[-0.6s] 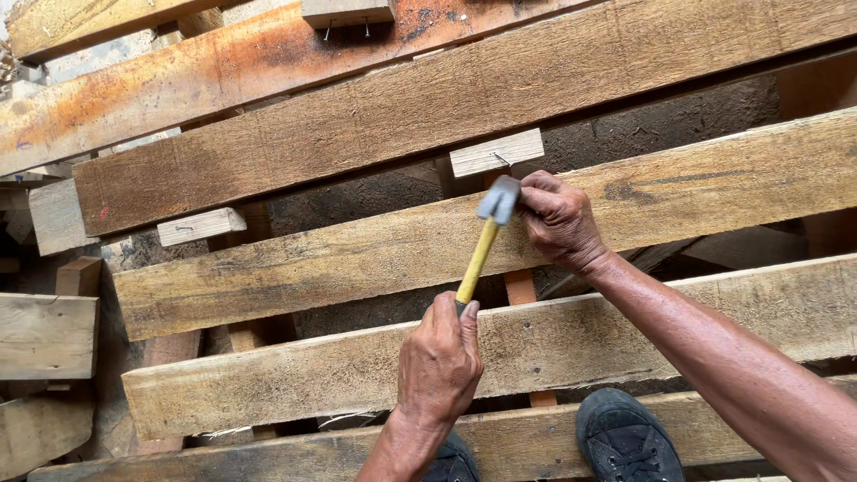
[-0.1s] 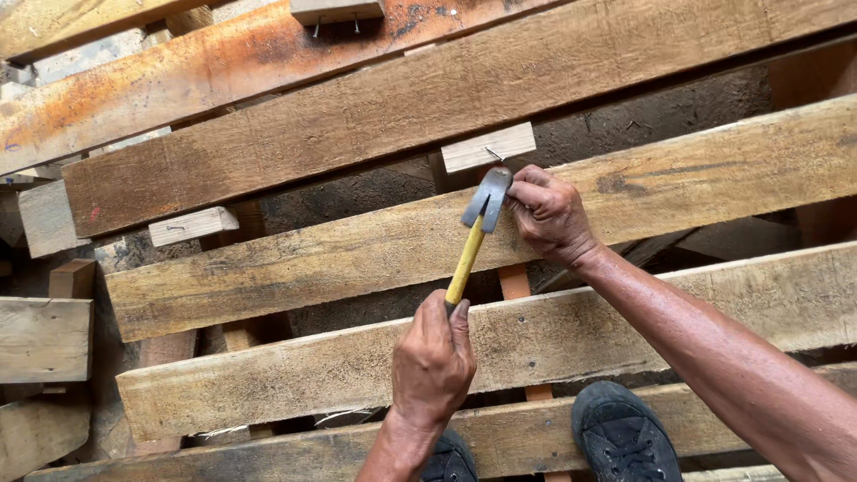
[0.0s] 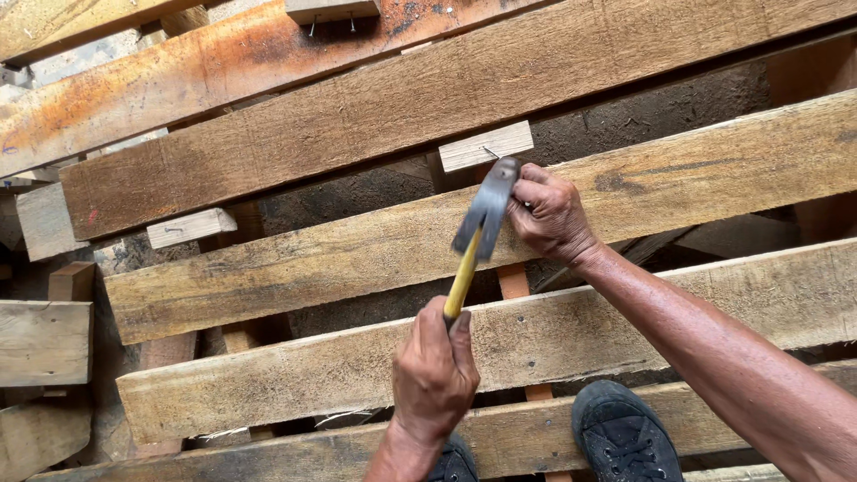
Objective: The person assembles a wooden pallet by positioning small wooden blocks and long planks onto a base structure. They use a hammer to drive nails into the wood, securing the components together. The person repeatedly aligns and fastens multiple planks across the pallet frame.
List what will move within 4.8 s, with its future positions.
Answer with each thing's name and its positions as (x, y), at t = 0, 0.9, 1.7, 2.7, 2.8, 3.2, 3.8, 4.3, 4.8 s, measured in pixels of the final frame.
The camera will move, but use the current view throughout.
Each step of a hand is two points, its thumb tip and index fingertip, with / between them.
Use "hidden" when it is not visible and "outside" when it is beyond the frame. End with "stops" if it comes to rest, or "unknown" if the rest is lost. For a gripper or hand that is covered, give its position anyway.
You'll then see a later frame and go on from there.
claw hammer with yellow handle: (473, 248) (499, 310) (480, 295) (475, 250) (474, 252) (470, 263) (446, 276) (476, 301) (463, 298)
left hand: (461, 322)/(455, 306) (473, 337)/(459, 321) (470, 336)/(452, 323) (466, 304)/(453, 312) (471, 308)/(454, 312) (471, 303)/(452, 312) (437, 348)/(437, 364) (458, 382)/(438, 391) (450, 395)/(442, 394)
right hand: (504, 196)/(497, 196) (558, 176)/(538, 161) (534, 176)/(524, 183) (592, 167)/(577, 182) (589, 167)/(575, 186) (599, 167)/(578, 201) (506, 237)/(504, 242) (516, 249)/(498, 244) (514, 250)/(503, 240)

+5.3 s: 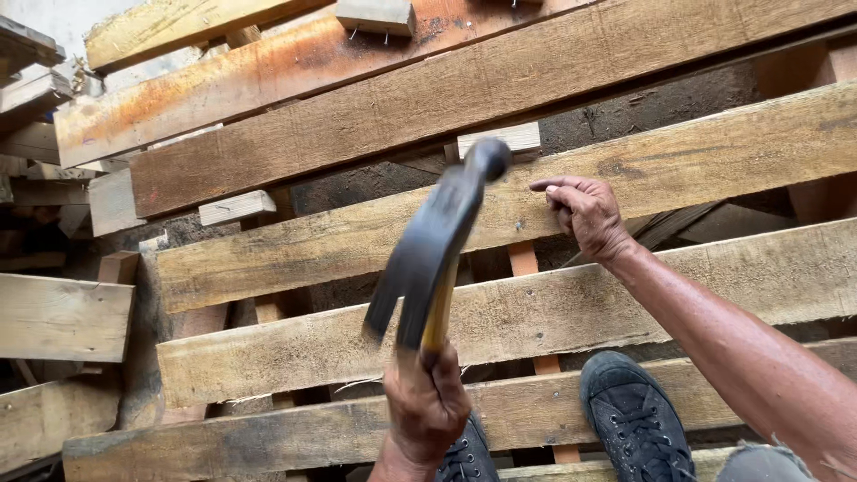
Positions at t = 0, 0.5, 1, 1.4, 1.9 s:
claw hammer with yellow handle: (435, 292) (487, 283) (481, 249) (495, 277) (469, 277)
left hand: (448, 354)/(453, 357) (458, 339)/(453, 340) (470, 324)/(456, 332) (475, 331)/(454, 338) (414, 315)/(385, 308)
right hand: (549, 188)/(531, 184) (557, 183)/(540, 175) (562, 182)/(546, 172) (565, 172)/(549, 162) (521, 124)/(535, 135)

